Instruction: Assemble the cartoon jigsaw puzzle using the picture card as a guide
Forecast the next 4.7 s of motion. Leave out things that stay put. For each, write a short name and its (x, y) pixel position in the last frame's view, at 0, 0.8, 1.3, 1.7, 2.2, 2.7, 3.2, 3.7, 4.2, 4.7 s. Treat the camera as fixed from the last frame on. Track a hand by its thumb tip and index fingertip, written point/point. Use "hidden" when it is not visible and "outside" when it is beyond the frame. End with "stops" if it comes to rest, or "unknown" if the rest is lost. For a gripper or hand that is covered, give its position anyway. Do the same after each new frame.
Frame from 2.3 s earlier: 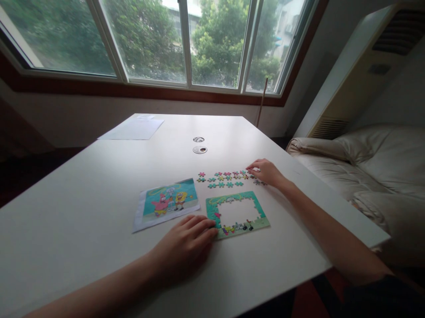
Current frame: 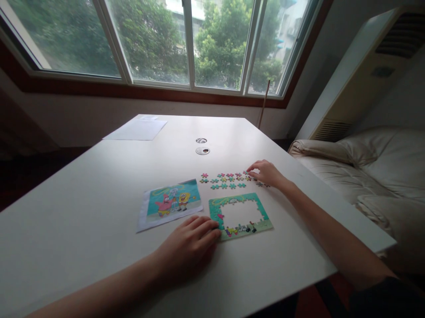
pink jigsaw piece: (230, 176) (229, 173) (229, 171) (229, 183) (231, 219) stops
pink jigsaw piece: (205, 176) (205, 176) (205, 176) (205, 176) (205, 176) (205, 176) (205, 176) (205, 176) (204, 174) (223, 208)
right hand: (249, 173)/(248, 173) (229, 172)/(230, 172) (231, 174)/(232, 173) (231, 185)/(232, 184) (232, 223)/(230, 223) (229, 225)/(230, 221) (223, 205)/(226, 204) (204, 177)/(208, 175) (204, 179)/(206, 175) (224, 210)/(223, 206)

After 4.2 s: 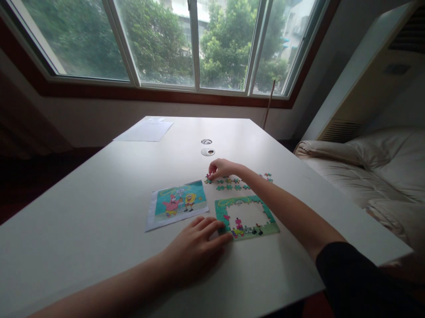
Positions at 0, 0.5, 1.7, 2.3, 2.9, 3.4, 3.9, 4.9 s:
pink jigsaw piece: (210, 176) (229, 210) (232, 224) stops
left hand: (221, 246)/(233, 238) (221, 247)/(233, 238) (220, 247)/(234, 237) (218, 247)/(230, 228) (219, 246)/(233, 228) (218, 244)/(230, 229) (216, 244)/(230, 233) (216, 243)/(230, 233)
right hand: (210, 180)/(211, 177) (230, 212)/(229, 207) (232, 227)/(235, 225) (272, 213)/(264, 197) (270, 215)/(260, 198) (281, 189)/(280, 186) (281, 181)/(273, 177) (278, 176)/(269, 172)

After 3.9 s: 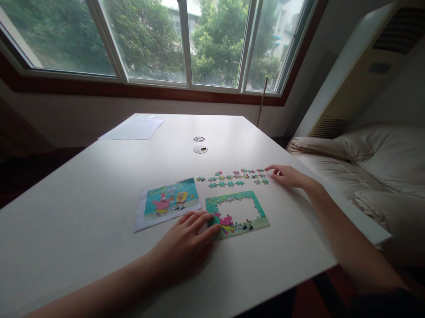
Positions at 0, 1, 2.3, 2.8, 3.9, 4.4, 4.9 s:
pink and teal jigsaw piece: (236, 172) (236, 172) (235, 171) (235, 169) (227, 212) stops
right hand: (273, 177)/(265, 173) (270, 171)/(261, 168) (236, 173)/(238, 171) (237, 174)/(238, 171) (230, 213)/(228, 212) stops

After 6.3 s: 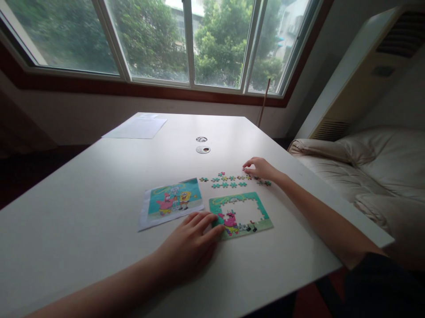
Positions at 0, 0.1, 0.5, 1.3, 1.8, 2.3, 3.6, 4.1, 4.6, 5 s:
teal jigsaw piece: (246, 170) (246, 170) (246, 171) (243, 170) (243, 170) (243, 170) (225, 205) stops
right hand: (246, 171)/(244, 169) (246, 170)/(244, 168) (248, 173)/(246, 170) (244, 174)/(244, 170) (244, 174)/(243, 170) (244, 173)/(241, 170) (227, 204)/(225, 204) (225, 204)/(224, 205) (225, 205)/(224, 207) (241, 194)/(240, 194)

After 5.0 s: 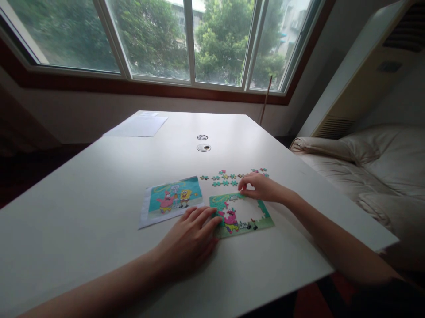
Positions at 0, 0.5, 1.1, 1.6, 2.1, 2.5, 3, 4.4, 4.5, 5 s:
pink and teal jigsaw piece: (222, 172) (222, 172) (220, 170) (221, 168) (227, 180) (234, 185) (233, 190) (225, 212) (225, 212) (222, 215)
right hand: (242, 193)/(240, 193) (239, 187)/(238, 188) (223, 169)/(222, 170) (225, 171)/(224, 170) (231, 185)/(226, 180) (233, 186)/(234, 185) (232, 189)/(230, 185) (224, 211)/(225, 210) (224, 211)/(226, 210) (244, 194)/(244, 193)

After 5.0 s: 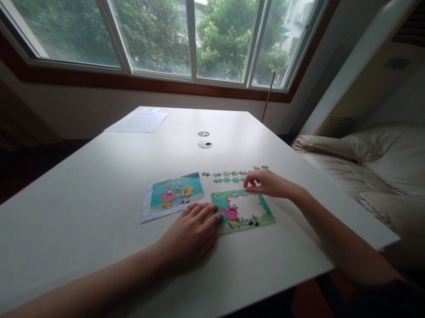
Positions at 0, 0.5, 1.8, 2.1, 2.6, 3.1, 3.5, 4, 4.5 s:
multicolored jigsaw piece: (256, 168) (256, 168) (256, 168) (256, 168) (256, 168) (257, 168) (255, 167) (235, 185) (227, 202)
right hand: (246, 190)/(246, 190) (259, 195)/(257, 191) (257, 196)/(256, 192) (259, 191)/(259, 189) (272, 166)/(271, 167) (255, 170)/(257, 169) (255, 171)/(255, 169) (235, 188)/(234, 185) (227, 204)/(228, 201)

